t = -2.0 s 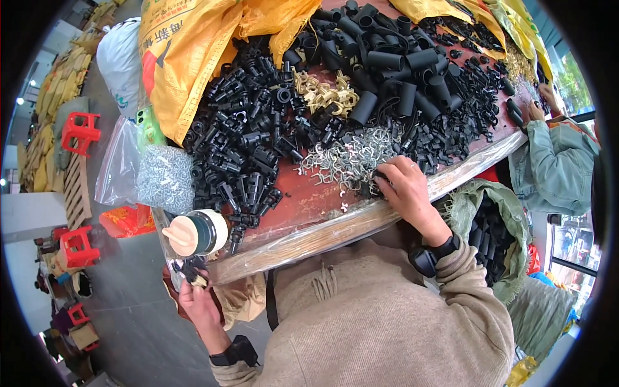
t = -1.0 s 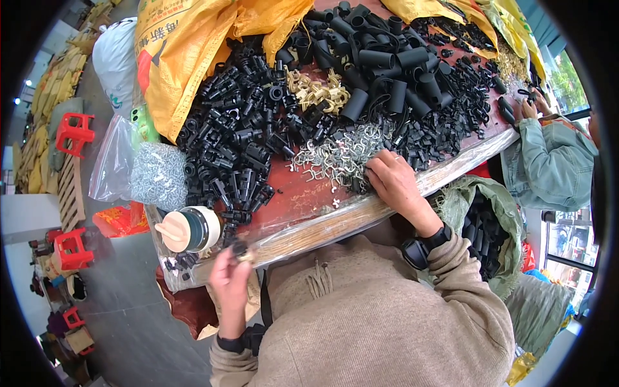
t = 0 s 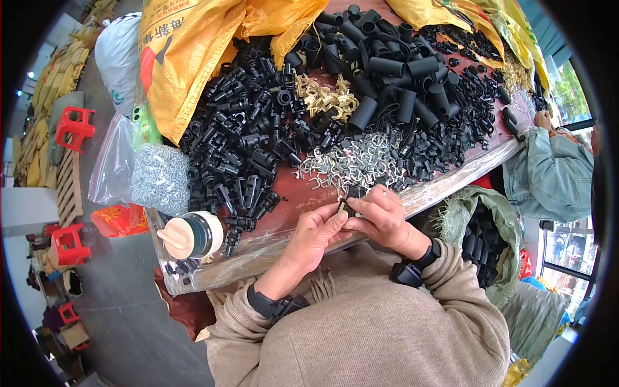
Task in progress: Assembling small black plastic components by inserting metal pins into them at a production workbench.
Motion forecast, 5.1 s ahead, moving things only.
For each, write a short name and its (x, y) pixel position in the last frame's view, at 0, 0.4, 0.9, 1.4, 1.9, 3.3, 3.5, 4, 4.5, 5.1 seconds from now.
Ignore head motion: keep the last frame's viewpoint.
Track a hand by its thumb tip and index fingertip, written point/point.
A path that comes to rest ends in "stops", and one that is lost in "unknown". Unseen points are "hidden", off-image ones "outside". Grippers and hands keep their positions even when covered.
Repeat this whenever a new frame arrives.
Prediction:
black plastic core with brass-colored clip: (347, 202) (340, 204) (331, 201) (336, 199) (336, 211) (320, 230) (316, 235) (313, 242) (311, 243) hidden
black slotted plastic sleeve: (364, 113) (364, 113) (374, 121) (372, 188) (365, 208) (343, 225) (338, 230) (333, 238) (330, 240) (320, 248)
left hand: (341, 213)/(350, 204) (332, 214)/(343, 209) (325, 210)/(330, 197) (325, 204)/(331, 189) (338, 216)/(338, 201) (303, 189)/(350, 195) (306, 189)/(353, 195) (316, 193)/(351, 202) (316, 196)/(342, 200) (305, 205)/(330, 200)
right hand: (348, 220)/(351, 201) (367, 154)/(359, 142) (377, 133)/(369, 109) (377, 202)/(368, 172) (361, 225)/(356, 196) (339, 242)/(335, 211) (336, 249)/(332, 219) (332, 255)/(326, 228) (330, 256)/(323, 230) (316, 262)/(315, 238)

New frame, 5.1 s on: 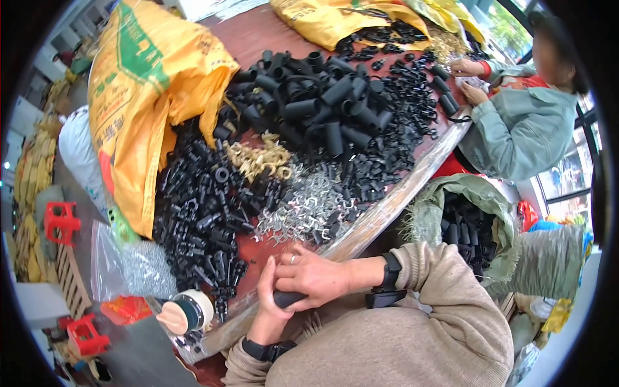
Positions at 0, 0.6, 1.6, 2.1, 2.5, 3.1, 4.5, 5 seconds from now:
black slotted plastic sleeve: (288, 298) (222, 361) (457, 217) (456, 199) hidden hidden hidden hidden
glass tea jar with cream sleeve: (197, 309) (197, 309) (197, 309) (197, 307) (197, 309) (258, 304) (311, 258) (410, 231)
green and peach jar lid with loop: (178, 315) (178, 315) (178, 315) (176, 315) (178, 316) (265, 315) (383, 215) (367, 213)
left hand: (266, 264)/(288, 252) (207, 360)/(219, 334) (231, 323)/(231, 316) (209, 312)/(172, 314) (209, 309)/(168, 315) (294, 298)/(230, 268) (332, 291)/(252, 207) (388, 253)/(320, 115)
right hand: (293, 309)/(285, 289) (318, 296)/(297, 276) (457, 226)/(462, 210) (461, 207)/(466, 195) (428, 198)/(431, 187) (279, 323)/(243, 276) (385, 230)/(333, 198) (350, 246)/(315, 216)

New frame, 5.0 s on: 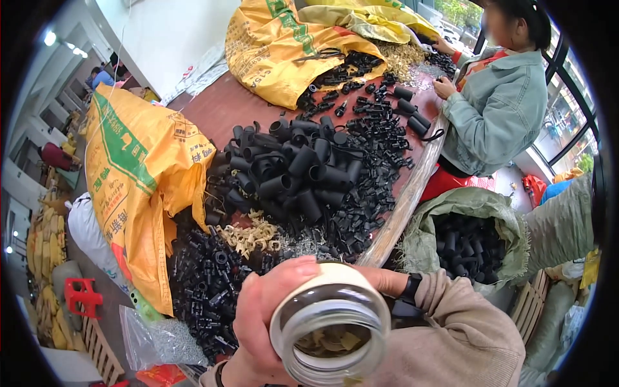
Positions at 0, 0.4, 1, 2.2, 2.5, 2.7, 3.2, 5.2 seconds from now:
glass tea jar with cream sleeve: (331, 324) (371, 350) outside hidden hidden hidden outside outside
green and peach jar lid with loop: (340, 280) (333, 279) (323, 277) hidden hidden hidden hidden hidden
left hand: (339, 327)/(245, 261) (367, 365)/(322, 319) outside unknown

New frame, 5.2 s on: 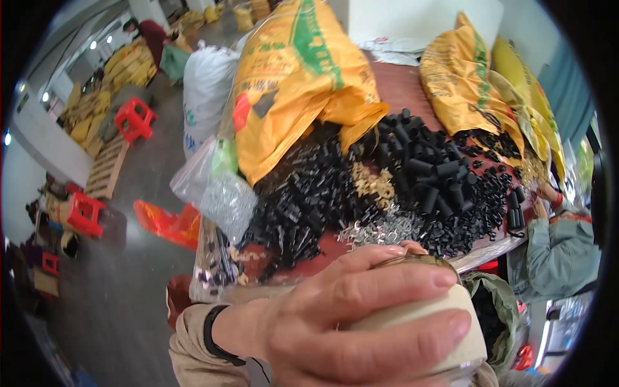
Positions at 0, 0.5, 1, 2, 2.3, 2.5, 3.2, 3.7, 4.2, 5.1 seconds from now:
glass tea jar with cream sleeve: (416, 319) (237, 277) (241, 262) (249, 252) (250, 258) (253, 255) (248, 255) (246, 255) (230, 267) (239, 266)
green and peach jar lid with loop: hidden (413, 261) (415, 259) (413, 257) (413, 257) (393, 261) (297, 261) (290, 251) (234, 256) (237, 255)
left hand: outside (261, 296)/(214, 254) (261, 275)/(224, 246) (267, 265)/(231, 240) (268, 269)/(229, 246) (269, 268)/(230, 245) (261, 275)/(222, 250) (258, 276)/(219, 253) (255, 270)/(212, 251) (259, 271)/(220, 248)
right hand: (424, 272)/(403, 243) (425, 266)/(410, 236) (429, 262)/(412, 234) unknown

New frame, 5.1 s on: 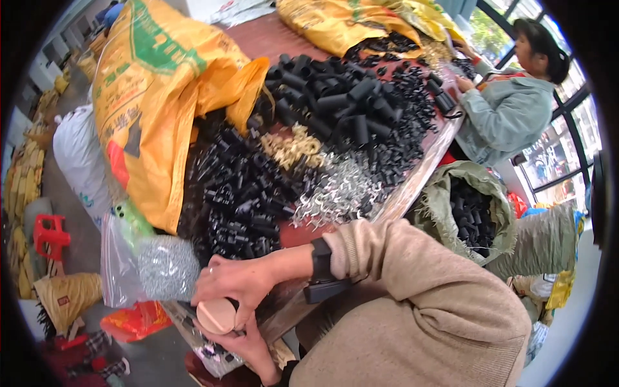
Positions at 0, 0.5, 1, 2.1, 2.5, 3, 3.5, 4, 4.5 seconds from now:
glass tea jar with cream sleeve: (226, 320) (231, 310) (225, 327) (229, 304) (216, 337) (223, 319) (230, 301) (231, 303) (226, 301)
green and peach jar lid with loop: (217, 315) (215, 315) (213, 321) (212, 315) (200, 362) (205, 338) (210, 315) stops
black plastic core: hidden hidden hidden hidden (215, 275) (224, 262) (227, 266) stops
left hand: (247, 311)/(197, 317) (244, 313)/(200, 319) (243, 315)/(199, 321) (249, 307)/(197, 318) (240, 341)/(195, 352) unknown
right hand: (247, 327)/(195, 303) (255, 326)/(205, 284) (239, 332)/(192, 312) (276, 284)/(264, 278) (255, 286)/(245, 283) (254, 284)/(237, 279) (285, 297)/(275, 289) (276, 309)/(259, 311) (271, 308)/(256, 312)

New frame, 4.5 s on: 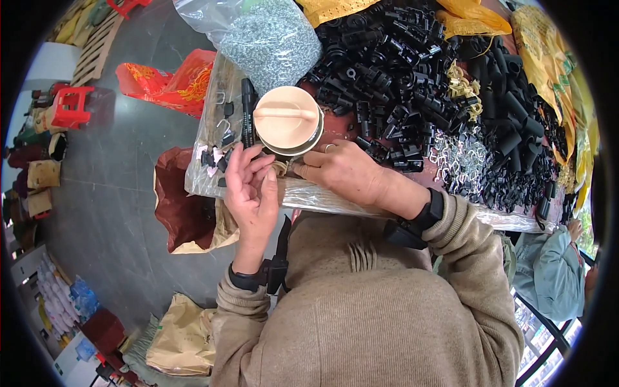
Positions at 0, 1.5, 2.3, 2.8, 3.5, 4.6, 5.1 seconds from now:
black plastic core: hidden hidden hidden (397, 172) (353, 224) (401, 193) (398, 181)
left hand: (272, 172)/(239, 144) (300, 193)/(297, 175) (403, 181)/(415, 161) (397, 175)/(393, 151) (338, 211)/(346, 200) (390, 195)/(398, 188) (416, 202)/(413, 187)
right hand: (319, 176)/(299, 166) (422, 168)/(425, 162) (461, 173)/(458, 176) (466, 173)/(461, 177) (438, 200)/(439, 197) (445, 189)/(445, 184) (432, 192)/(432, 191)

